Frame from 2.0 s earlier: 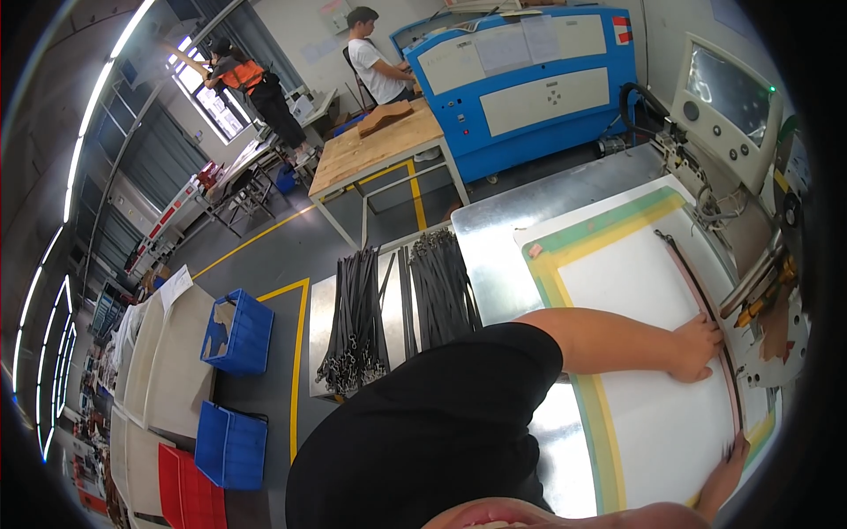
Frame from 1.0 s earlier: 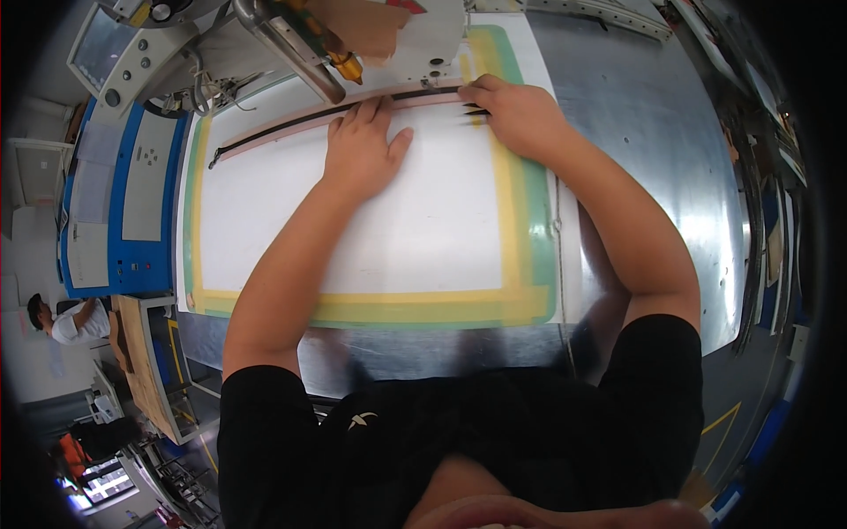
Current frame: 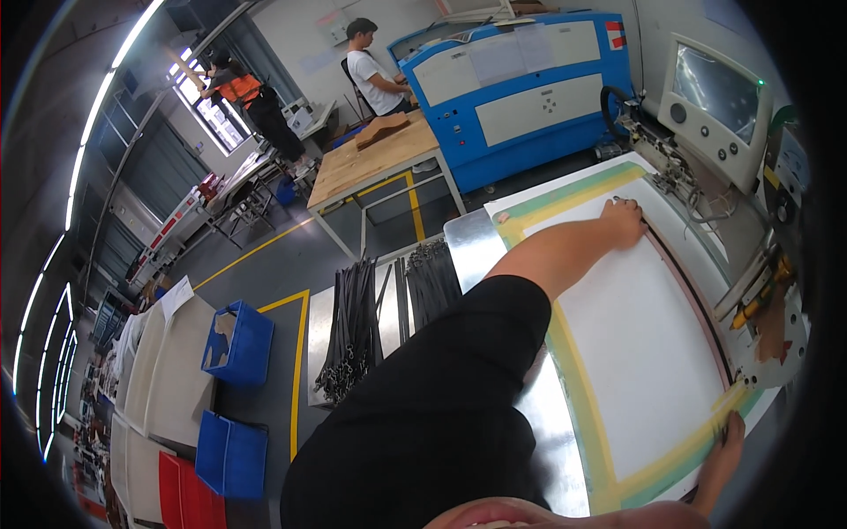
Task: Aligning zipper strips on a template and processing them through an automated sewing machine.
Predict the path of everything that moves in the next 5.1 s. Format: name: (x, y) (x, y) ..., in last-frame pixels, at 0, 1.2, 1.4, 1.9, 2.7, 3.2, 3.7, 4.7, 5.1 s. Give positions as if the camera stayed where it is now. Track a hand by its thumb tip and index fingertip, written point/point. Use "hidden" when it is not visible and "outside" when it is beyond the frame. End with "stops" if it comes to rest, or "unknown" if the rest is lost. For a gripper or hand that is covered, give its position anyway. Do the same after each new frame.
black strap with metal clasp: (688, 283) (673, 277) (631, 312) (570, 321) (553, 313) (606, 310) (607, 330) (392, 227) hidden
small black thread snips: (723, 434) (732, 439) (733, 437) (723, 427) (696, 364) (703, 439) stops
left hand: (646, 232)/(638, 220) (589, 203)/(585, 206) (538, 258)/(531, 265) (460, 270)/(452, 278) (443, 251)/(435, 260) (535, 253)/(537, 232) (554, 309)/(562, 303) (379, 208)/(375, 207) (433, 303)/(430, 296)
right hand: (725, 444)/(735, 415) (737, 437)/(742, 420) (736, 435)/(741, 420) (718, 426)/(729, 413) (694, 378)/(698, 369) (698, 435)/(709, 424) (700, 437)/(709, 425) stops

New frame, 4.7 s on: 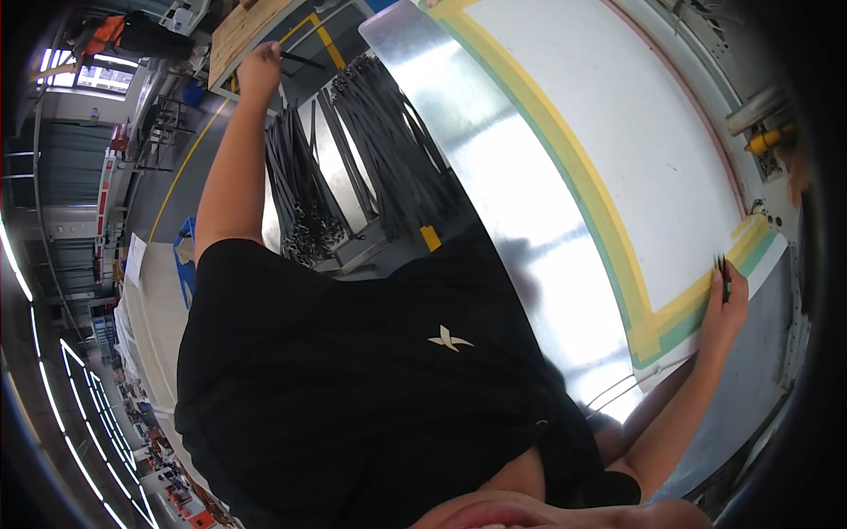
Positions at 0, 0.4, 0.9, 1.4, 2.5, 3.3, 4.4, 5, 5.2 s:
black strap with metal clasp: hidden hidden (338, 141) (344, 154) (328, 160) outside (693, 330) (696, 318) (709, 331)
small black thread snips: (724, 278) (725, 279) (727, 279) (731, 280) (723, 281) (715, 270) (678, 431) (694, 411) (688, 362)
left hand: (279, 46)/(275, 47) (375, 128)/(370, 122) (392, 152)/(384, 149) (346, 167)/(345, 156) (361, 202)/(359, 209) (425, 34)/(419, 31) (628, 220)/(613, 216) (626, 219)/(623, 211) (644, 244)/(643, 233)
right hand: (723, 274)/(729, 263) (723, 275)/(730, 264) (724, 275)/(731, 263) (728, 273)/(735, 263) (722, 277)/(728, 266) (713, 275)/(720, 261) (676, 424)/(691, 417) (680, 411)/(698, 403) (681, 364)/(700, 347)

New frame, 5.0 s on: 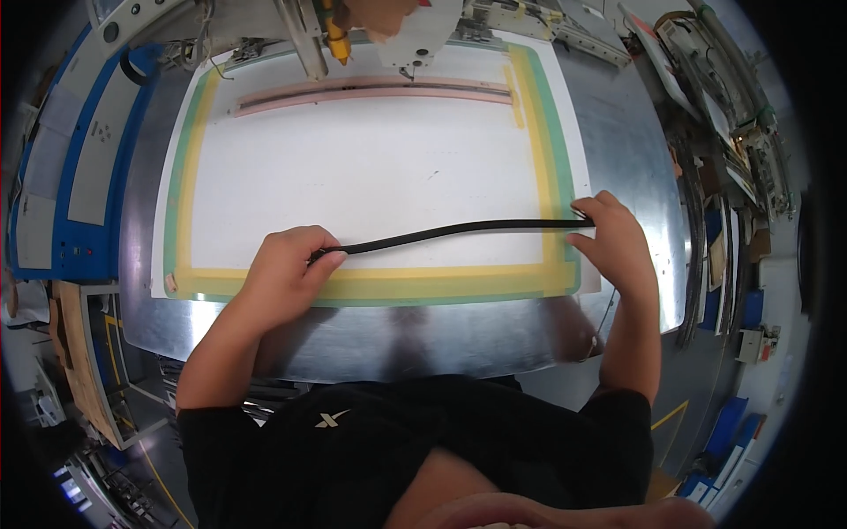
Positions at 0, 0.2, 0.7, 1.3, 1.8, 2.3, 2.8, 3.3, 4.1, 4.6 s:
black strap with metal clasp: (453, 229) (467, 222) (496, 233) (521, 174) (498, 101) stops
small black thread snips: (582, 214) (516, 224) (504, 233) (486, 180) (465, 104) (463, 107) (451, 111) stops
left hand: (338, 256)/(332, 251) (364, 249)/(355, 245) (409, 223)/(423, 207) (405, 120)/(387, 84) (391, 112)/(398, 90) (386, 113)/(403, 94) (383, 117)/(404, 94) (386, 116)/(401, 95) (384, 115)/(394, 94) (393, 120)/(405, 99)
right hand: (573, 233)/(577, 208) (514, 233)/(508, 205) (486, 240)/(482, 230) (494, 176)/(478, 161) (468, 101)/(448, 92) (469, 98)/(449, 96) (456, 100)/(433, 99) stops

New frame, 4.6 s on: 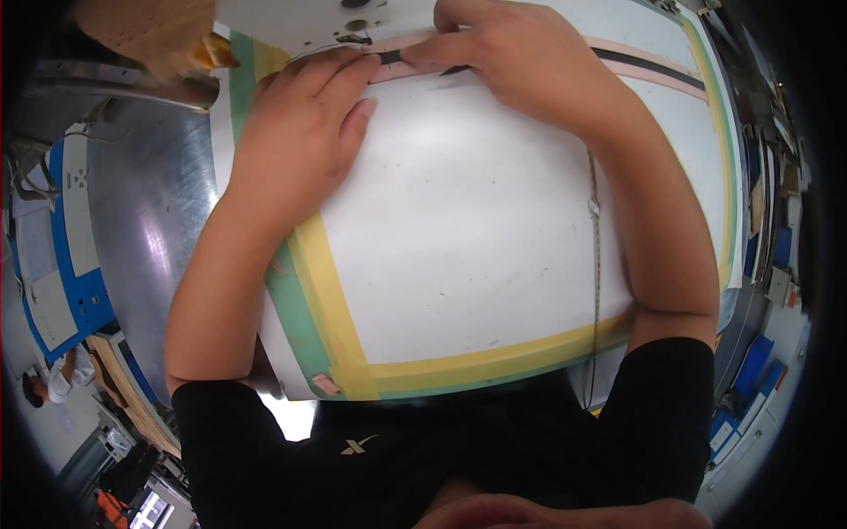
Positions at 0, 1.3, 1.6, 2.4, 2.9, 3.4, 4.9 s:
black strap with metal clasp: (533, 48) (534, 50) (538, 49) (531, 46) (542, 52) (551, 53) (530, 56)
small black thread snips: (455, 70) (454, 69) (461, 60) (589, 56) hidden hidden (441, 99)
left hand: (364, 106)/(375, 65) (358, 107)/(376, 61) (377, 108)/(383, 59) (365, 106)/(374, 58) (346, 117)/(354, 74) (355, 112)/(363, 64) (376, 114)/(382, 58)
right hand: (462, 53)/(422, 58) (462, 55)/(421, 58) (458, 47)/(432, 39) (551, 45)/(584, 20) (655, 72)/(678, 67) (696, 75)/(710, 81) (454, 96)/(413, 71)

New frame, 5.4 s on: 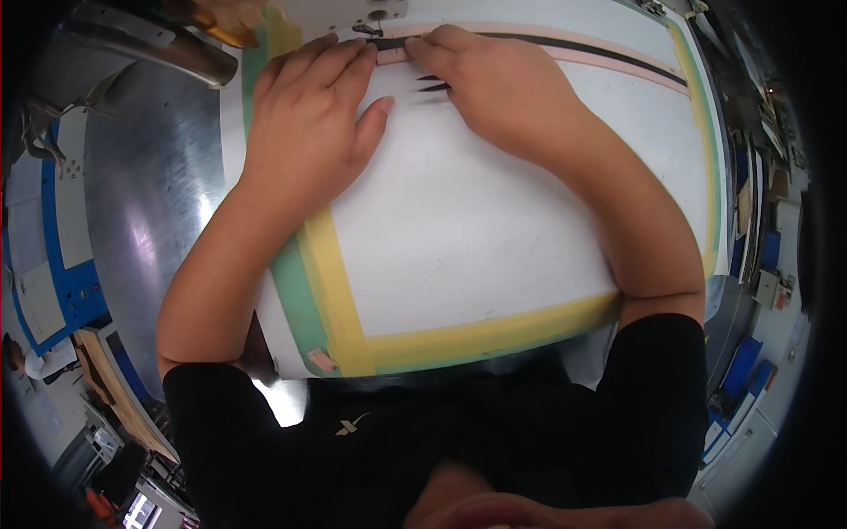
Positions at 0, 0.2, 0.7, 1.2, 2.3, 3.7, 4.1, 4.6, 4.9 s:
black strap with metal clasp: (527, 38) (528, 39) (534, 38) (534, 39) (533, 38) (539, 37) (553, 41) (552, 39) (530, 36)
small black thread snips: (434, 83) (432, 79) (431, 82) (431, 82) (433, 78) (447, 76) (509, 68) (512, 67) (572, 72)
left hand: (375, 100)/(372, 49) (371, 103)/(366, 55) (394, 112)/(386, 45) (390, 109)/(369, 44) (393, 109)/(368, 43) (402, 102)/(386, 45) (440, 96)/(409, 42) (440, 101)/(404, 41) (441, 101)/(394, 42)
right hand: (456, 71)/(429, 57) (456, 67)/(430, 53) (456, 70)/(429, 54) (459, 71)/(428, 53) (461, 69)/(422, 44) (472, 70)/(446, 47) (534, 70)/(507, 37) (545, 70)/(509, 41) (597, 77)/(569, 46)

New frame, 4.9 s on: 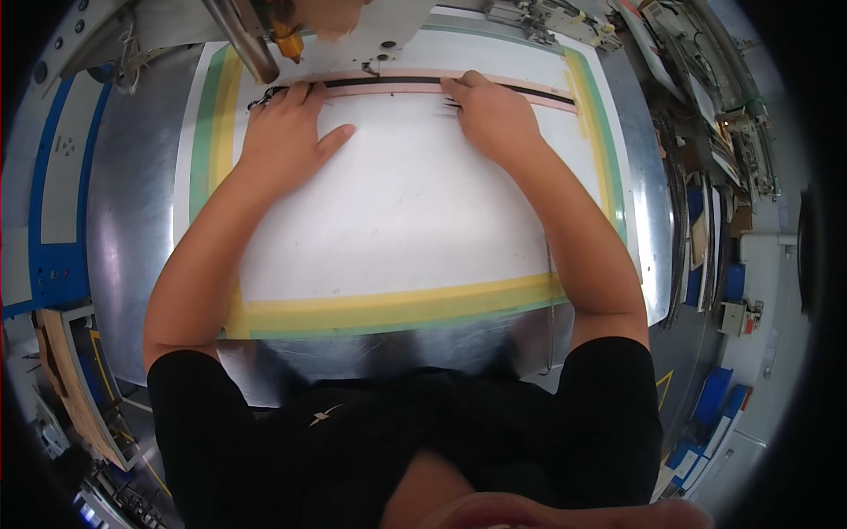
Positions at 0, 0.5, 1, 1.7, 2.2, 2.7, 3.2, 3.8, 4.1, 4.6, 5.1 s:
black strap with metal clasp: (413, 79) (413, 78) (420, 79) (362, 79) (354, 80) (343, 80) (340, 77) (322, 80) (343, 81) (351, 81) (335, 84)
small black thread snips: (453, 104) (435, 103) (500, 105) (476, 103) (499, 104) (477, 103) (479, 109) (471, 101) (502, 108) (514, 90) (495, 86)
left hand: (343, 128)/(320, 88) (411, 128)/(382, 81) (410, 124)/(383, 80) (445, 126)/(413, 82) (431, 123)/(400, 82) (449, 125)/(418, 81) (475, 125)/(446, 80) (416, 115)/(392, 80) (359, 116)/(334, 88) (381, 113)/(350, 90) (383, 117)/(353, 96)
right hand: (472, 105)/(453, 85) (457, 105)/(437, 86) (514, 110)/(492, 90) (490, 108)/(468, 86) (515, 108)/(488, 85) (497, 104)/(469, 82) (492, 115)/(480, 98) (483, 106)/(466, 81) (510, 112)/(493, 90) (509, 99)/(514, 82) (494, 95)/(498, 83)

